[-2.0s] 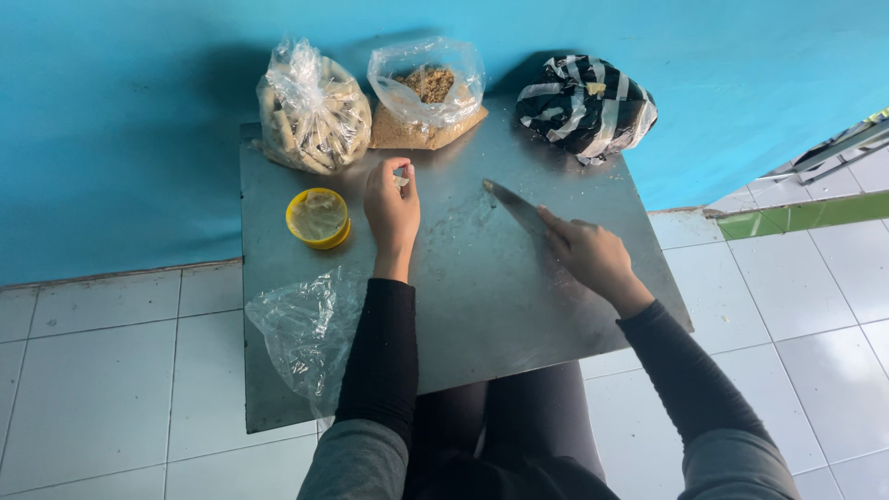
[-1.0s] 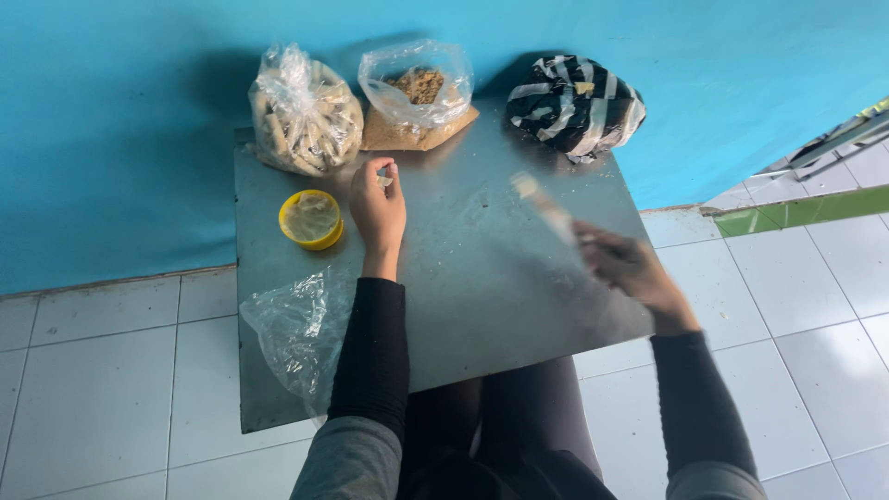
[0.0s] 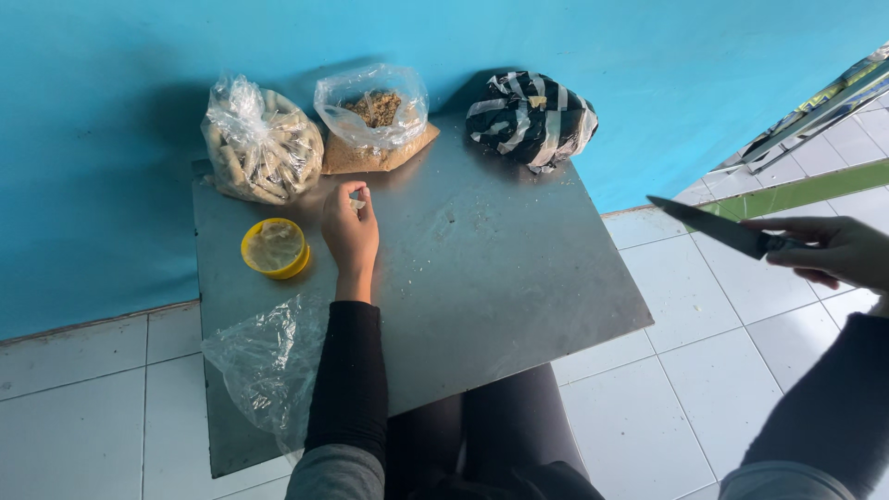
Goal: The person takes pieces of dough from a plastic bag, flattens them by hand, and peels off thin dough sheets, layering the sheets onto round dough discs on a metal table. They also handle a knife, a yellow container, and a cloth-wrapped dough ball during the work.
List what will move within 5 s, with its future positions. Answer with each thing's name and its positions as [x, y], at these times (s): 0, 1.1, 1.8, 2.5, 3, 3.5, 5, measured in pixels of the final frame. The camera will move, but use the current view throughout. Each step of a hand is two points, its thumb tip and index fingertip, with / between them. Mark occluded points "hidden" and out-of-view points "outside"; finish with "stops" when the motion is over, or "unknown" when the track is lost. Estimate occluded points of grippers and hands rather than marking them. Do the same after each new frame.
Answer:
kitchen knife: [736, 236] [513, 225] [475, 267] [494, 215] [471, 240] [395, 313] [498, 245]
pale dough scraps: [357, 203] [354, 202] [347, 199] [348, 198] [319, 202] [278, 216] [416, 217]
left hand: [365, 190]/[361, 187] [361, 187]/[358, 185] [352, 181]/[348, 179] [353, 178]/[348, 175] [322, 176]/[315, 170] [278, 184]/[269, 179] [457, 208]/[435, 189]
right hand: [759, 259]/[738, 227] [540, 241]/[521, 215] [513, 278]/[487, 254] [519, 239]/[506, 211] [500, 275]/[484, 233] [449, 350]/[422, 312] [524, 276]/[515, 236]

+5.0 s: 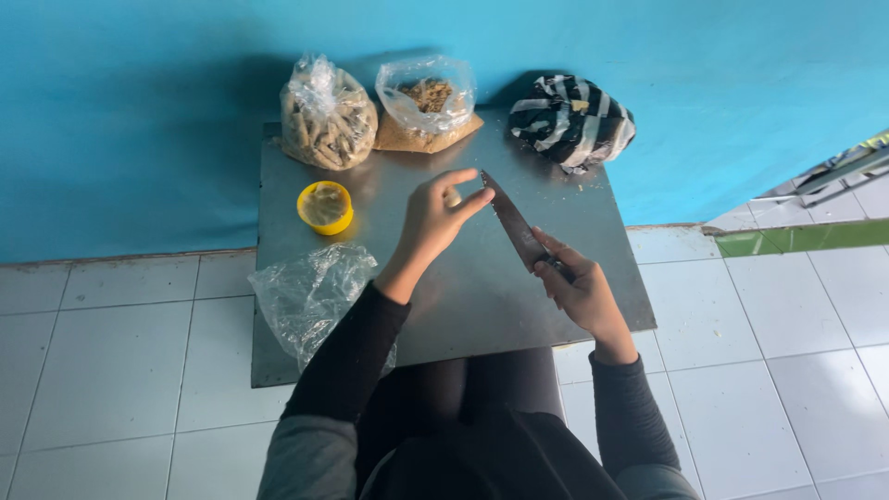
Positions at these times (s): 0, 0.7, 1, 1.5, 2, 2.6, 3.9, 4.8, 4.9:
kitchen knife: [521, 233] [498, 132] [497, 131] [509, 156] [498, 142] [518, 107] [432, 157] [414, 170] [414, 170]
empty clear plastic bag: [314, 299] [314, 299] [314, 299] [349, 325] [380, 258] [599, 207] [576, 161] [493, 102] [480, 100]
pale dough scraps: [450, 199] [438, 230] [285, 298] [233, 310] hidden hidden hidden [440, 183] [457, 177]
left hand: [489, 195]/[472, 175] [433, 234]/[446, 215] [312, 290]/[281, 269] [258, 282]/[258, 271] [528, 187]/[537, 184] [531, 154]/[545, 143] [394, 140]/[398, 138] [451, 186]/[440, 169] [460, 185]/[457, 157]
right hand: [541, 267]/[539, 229] [516, 168]/[503, 135] [507, 165]/[506, 131] [336, 327]/[339, 276] [370, 303]/[360, 265] [628, 219]/[633, 182] [565, 169]/[580, 153] [485, 118]/[479, 108] [471, 127]/[471, 96]

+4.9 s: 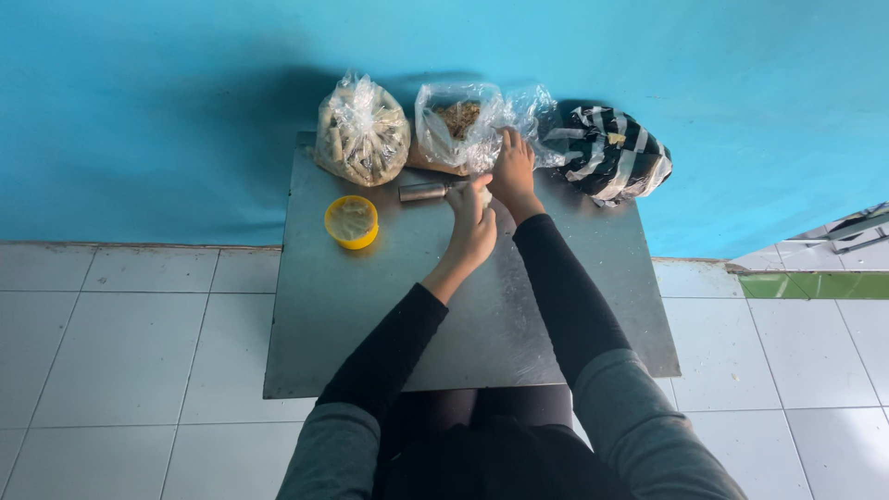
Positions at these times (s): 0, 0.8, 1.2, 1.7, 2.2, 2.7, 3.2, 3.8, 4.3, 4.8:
empty clear plastic bag: [517, 128] [537, 158] stops
black-and-white striped bag of dough sheets: [614, 151] [610, 153] [594, 149] [643, 209] [768, 264] [610, 151] [604, 181] [627, 164] [627, 203] [591, 237]
left hand: [484, 206]/[485, 178] [483, 197]/[489, 177] [527, 256]/[535, 237] [575, 275]/[585, 251] [602, 210]/[595, 172] [552, 197]/[560, 188] [571, 199]/[576, 157] [637, 92]/[613, 83] [612, 217]/[601, 191] [584, 253]/[580, 238]
right hand: [501, 149]/[504, 119] [642, 151]/[649, 170] [599, 148]/[639, 149] [675, 197]/[698, 202] [768, 258]/[849, 245] [575, 179]/[562, 162] [626, 191]/[659, 158] [661, 121]/[659, 116] [729, 157]/[703, 142] [622, 272]/[625, 258]

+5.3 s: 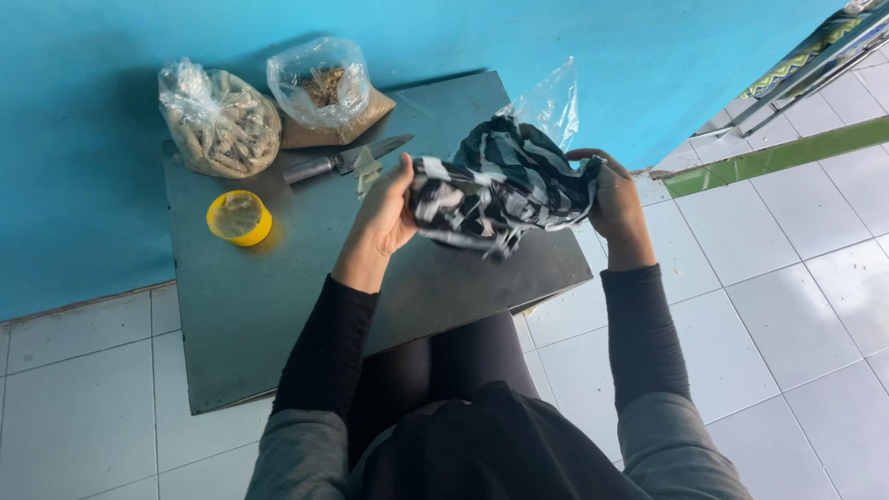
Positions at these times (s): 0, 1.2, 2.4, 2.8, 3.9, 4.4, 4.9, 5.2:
black-and-white striped bag of dough sheets: [503, 183] [472, 223] [462, 234] [490, 195] [459, 140] [459, 135] [451, 122] [451, 122]
stack of round dough sheets: hidden hidden [467, 224] [494, 160] [440, 109] [449, 103] [315, 335] [612, 229]
left hand: [406, 157]/[429, 168] [345, 247]/[333, 226] [414, 253]/[413, 200] [472, 200]/[444, 148] [457, 192]/[459, 171] [463, 181]/[465, 153] [163, 266]/[150, 256] [99, 358]/[96, 351]
right hand: [594, 169]/[576, 159] [586, 162]/[589, 150] [522, 189]/[495, 179] [518, 126]/[479, 136] [460, 147]/[442, 109] [478, 85]/[469, 71] [360, 305]/[356, 297] [628, 244]/[634, 255]

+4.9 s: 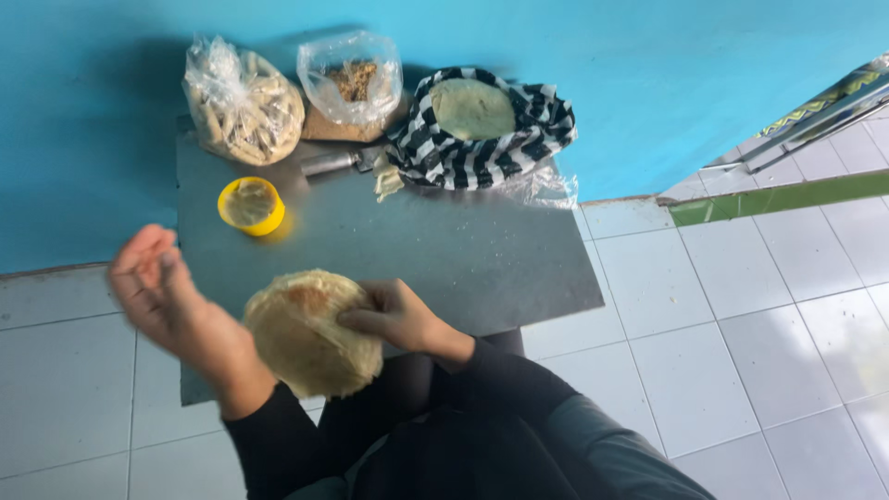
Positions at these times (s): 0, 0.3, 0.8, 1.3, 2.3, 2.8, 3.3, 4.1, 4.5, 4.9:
stack of round dough sheets: [314, 333] [621, 255] [621, 303] [458, 216] [400, 241] [405, 242] [388, 236] [367, 223] [370, 219] [387, 227]
small brown dough flake: [307, 297] hidden hidden hidden [439, 235] [444, 247] [424, 237] [477, 217] [499, 149] [477, 159]
left hand: [169, 250]/[155, 238] [91, 340]/[88, 332] [354, 374]/[342, 357] [293, 407]/[281, 394] [337, 213]/[405, 205] [334, 204]/[413, 203] [308, 200]/[395, 191] [289, 206]/[365, 185] [293, 203]/[368, 176] [302, 205]/[386, 191]
right hand: [364, 307]/[360, 298] [635, 272]/[639, 283] [650, 334]/[644, 323] [482, 224]/[482, 226] [445, 273]/[459, 243] [443, 260]/[450, 231] [437, 232]/[437, 218] [494, 210]/[492, 203] [509, 142]/[507, 132] [423, 230]/[419, 207]

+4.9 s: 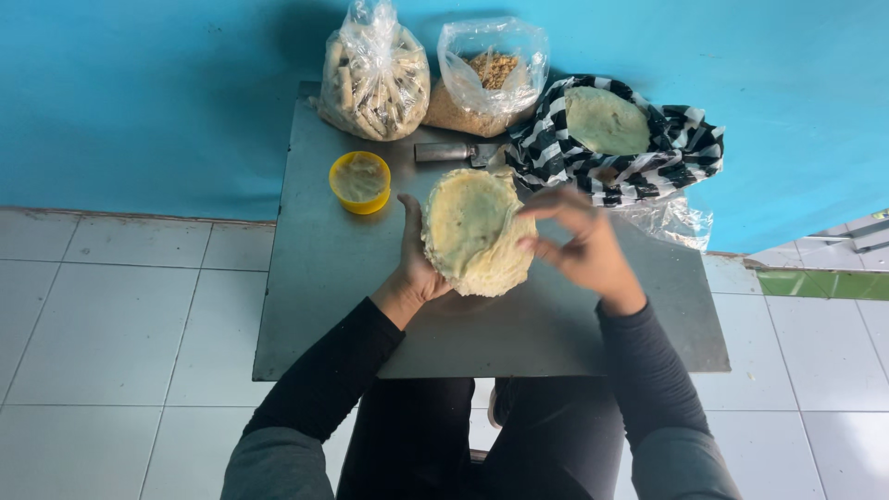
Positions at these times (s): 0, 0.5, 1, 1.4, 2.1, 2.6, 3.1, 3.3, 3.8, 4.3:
stack of round dough sheets: [478, 232] [467, 228] [479, 247] [484, 252] [499, 252] [504, 250] [503, 250] [506, 248] [495, 244] [496, 242]
left hand: [397, 193]/[485, 194] [408, 223]/[485, 220] [457, 227]/[467, 200] [468, 239]/[469, 205] [489, 240]/[488, 206] [501, 243]/[495, 205] [490, 238]/[489, 204] [495, 239]/[494, 205] [503, 227]/[479, 202] [498, 223]/[484, 196]
right hand: [524, 241]/[528, 215] [472, 272]/[476, 230] [484, 256]/[480, 235] [489, 252]/[485, 238] [507, 261]/[506, 244] [515, 257]/[513, 246] [520, 246]/[514, 245] [515, 242]/[514, 240] [503, 235]/[495, 237] [506, 236]/[501, 233]

